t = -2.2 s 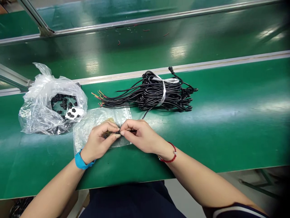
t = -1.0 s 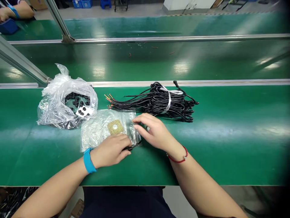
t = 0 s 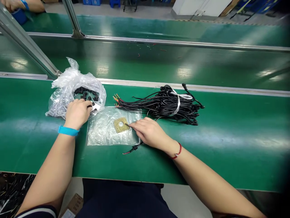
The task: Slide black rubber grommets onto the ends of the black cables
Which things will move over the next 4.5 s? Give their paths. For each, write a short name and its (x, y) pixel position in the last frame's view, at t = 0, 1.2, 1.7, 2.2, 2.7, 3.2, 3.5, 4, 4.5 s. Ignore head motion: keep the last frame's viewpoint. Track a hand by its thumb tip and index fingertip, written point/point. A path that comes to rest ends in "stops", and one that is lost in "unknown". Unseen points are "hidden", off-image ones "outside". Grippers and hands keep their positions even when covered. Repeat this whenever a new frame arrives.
black cable: (131, 126) (140, 124) (140, 124) (141, 122) (142, 122) (139, 125) (142, 128) stops
black rubber grommet: (92, 104) (124, 118) (125, 122) (125, 123) (126, 123) (131, 124) (134, 127) stops
left hand: (91, 107)/(92, 107) (126, 119)/(124, 116) (127, 123)/(127, 119) (125, 124)/(127, 120) (128, 124)/(128, 121) (135, 126)/(132, 124) (134, 130)/(135, 127) stops
right hand: (135, 128)/(129, 126) (144, 123)/(142, 126) (144, 123)/(142, 127) (146, 122)/(145, 126) (145, 123)/(144, 126) (143, 125)/(141, 129) (142, 128)/(142, 132) (139, 126)/(139, 129) (142, 126)/(139, 130)

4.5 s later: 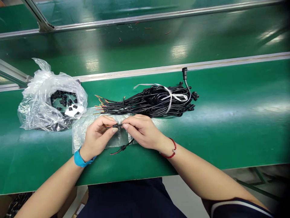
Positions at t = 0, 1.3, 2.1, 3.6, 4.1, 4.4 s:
black cable: (125, 125) (124, 126) (127, 135) (123, 132) stops
black cable: hidden hidden (125, 110) (113, 110) (117, 123) (118, 122)
black rubber grommet: (116, 126) (118, 126) (121, 143) (118, 135) stops
black rubber grommet: hidden hidden hidden (88, 115) (89, 115) (83, 109)
left hand: (117, 129)/(115, 125) (118, 129)/(117, 127) (120, 146)/(122, 146) (89, 118)/(89, 118) (90, 116)/(94, 114) (87, 112)/(87, 104)
right hand: (124, 125)/(122, 129) (122, 124)/(122, 131) (129, 119)/(124, 111) (116, 111)/(113, 112) (120, 124)/(120, 125) (122, 124)/(120, 126)

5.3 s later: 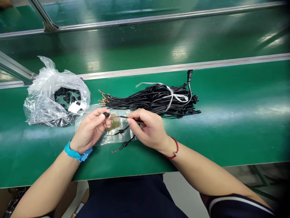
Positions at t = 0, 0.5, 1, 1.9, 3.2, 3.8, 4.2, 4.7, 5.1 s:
black cable: (126, 117) (125, 117) (123, 121) (124, 121) (127, 124) (127, 123) (133, 136) (128, 139) (128, 139)
black cable: hidden hidden hidden hidden hidden hidden (126, 108) (114, 121) (119, 120)
black rubber grommet: (106, 114) (107, 115) (114, 122) (116, 123) (120, 124) (120, 124) (122, 133) (123, 143) (123, 143)
left hand: (106, 115)/(108, 112) (109, 118)/(110, 114) (116, 123)/(116, 122) (118, 126)/(118, 121) (121, 127)/(120, 123) (116, 130)/(115, 118) (126, 153)/(129, 150) (73, 106)/(75, 105) (80, 110)/(79, 109)
right hand: (129, 119)/(128, 122) (128, 119)/(127, 123) (126, 123)/(123, 125) (126, 123)/(124, 125) (126, 122)/(126, 127) (126, 125)/(125, 128) (128, 113)/(126, 112) (120, 121)/(116, 121) (126, 123)/(120, 122)

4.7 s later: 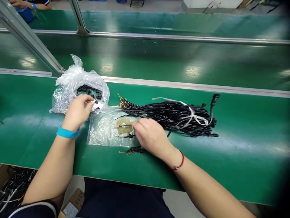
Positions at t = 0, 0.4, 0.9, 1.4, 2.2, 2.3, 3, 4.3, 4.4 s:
black cable: (130, 125) (134, 125) (134, 126) (137, 127) (130, 128) (130, 128) (138, 129) stops
black rubber grommet: hidden (99, 106) (112, 111) (120, 114) (125, 128) (125, 128) (133, 126) stops
left hand: (94, 103)/(95, 103) (98, 108)/(98, 107) (114, 112)/(115, 109) (120, 115)/(122, 111) (125, 127)/(127, 130) (125, 127)/(127, 130) (132, 126)/(132, 123) (132, 124)/(130, 128) (133, 125)/(131, 129)
right hand: (137, 127)/(132, 126) (141, 130)/(134, 127) (138, 127)/(137, 129) (138, 127)/(136, 128) (132, 130)/(128, 130) (132, 130)/(128, 131) (140, 128)/(136, 133) (143, 130)/(139, 132) (143, 130)/(139, 132)

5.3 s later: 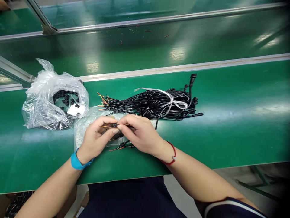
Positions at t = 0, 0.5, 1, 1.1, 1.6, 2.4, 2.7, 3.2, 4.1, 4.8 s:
black cable: (123, 126) (121, 126) (125, 129) (125, 129) (125, 127) (133, 139) (129, 140) stops
black cable: hidden hidden hidden hidden hidden (124, 112) (124, 110) (114, 124) (118, 124) (122, 117)
black rubber grommet: (114, 125) (113, 127) (118, 129) (118, 129) (116, 128) (126, 146) stops
black rubber grommet: hidden hidden hidden hidden hidden hidden hidden (77, 108) (87, 110) (100, 114)
left hand: (117, 130)/(117, 122) (113, 132)/(112, 128) (116, 133)/(115, 133) (117, 134)/(116, 134) (117, 131)/(117, 127) (125, 152)/(126, 149) (97, 123)/(99, 123) (79, 115)/(79, 115) (88, 111)/(90, 108) (101, 116)/(102, 112)
right hand: (121, 126)/(120, 131) (124, 127)/(123, 132) (125, 130)/(127, 136) (125, 131)/(127, 136) (123, 130)/(121, 131) (127, 119)/(122, 117) (125, 110)/(126, 113) (122, 128)/(113, 123) (121, 124)/(122, 127) (123, 119)/(122, 122)

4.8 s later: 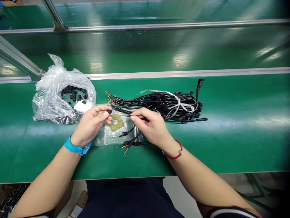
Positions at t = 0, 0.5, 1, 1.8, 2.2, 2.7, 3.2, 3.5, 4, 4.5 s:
black cable: (130, 116) (129, 118) (129, 120) (131, 123) (129, 122) (132, 125) (132, 124) (132, 125) (133, 128) (136, 139)
black rubber grommet: (109, 111) (113, 115) (122, 121) (124, 122) (123, 122) (127, 125) (124, 123) (126, 125) (127, 130) (134, 142)
left hand: (110, 113)/(111, 109) (114, 117)/(114, 113) (122, 122)/(121, 124) (124, 125)/(125, 122) (123, 125)/(124, 121) (124, 129)/(126, 127) (124, 127)/(126, 124) (125, 127)/(126, 125) (126, 132)/(128, 132) (114, 125)/(119, 121)
right hand: (131, 118)/(130, 121) (132, 119)/(131, 123) (131, 121)/(128, 124) (129, 123)/(128, 126) (131, 123)/(127, 126) (133, 126)/(137, 135) (129, 125)/(127, 129) (130, 124)/(129, 129) (131, 127)/(129, 130) (129, 115)/(129, 118)

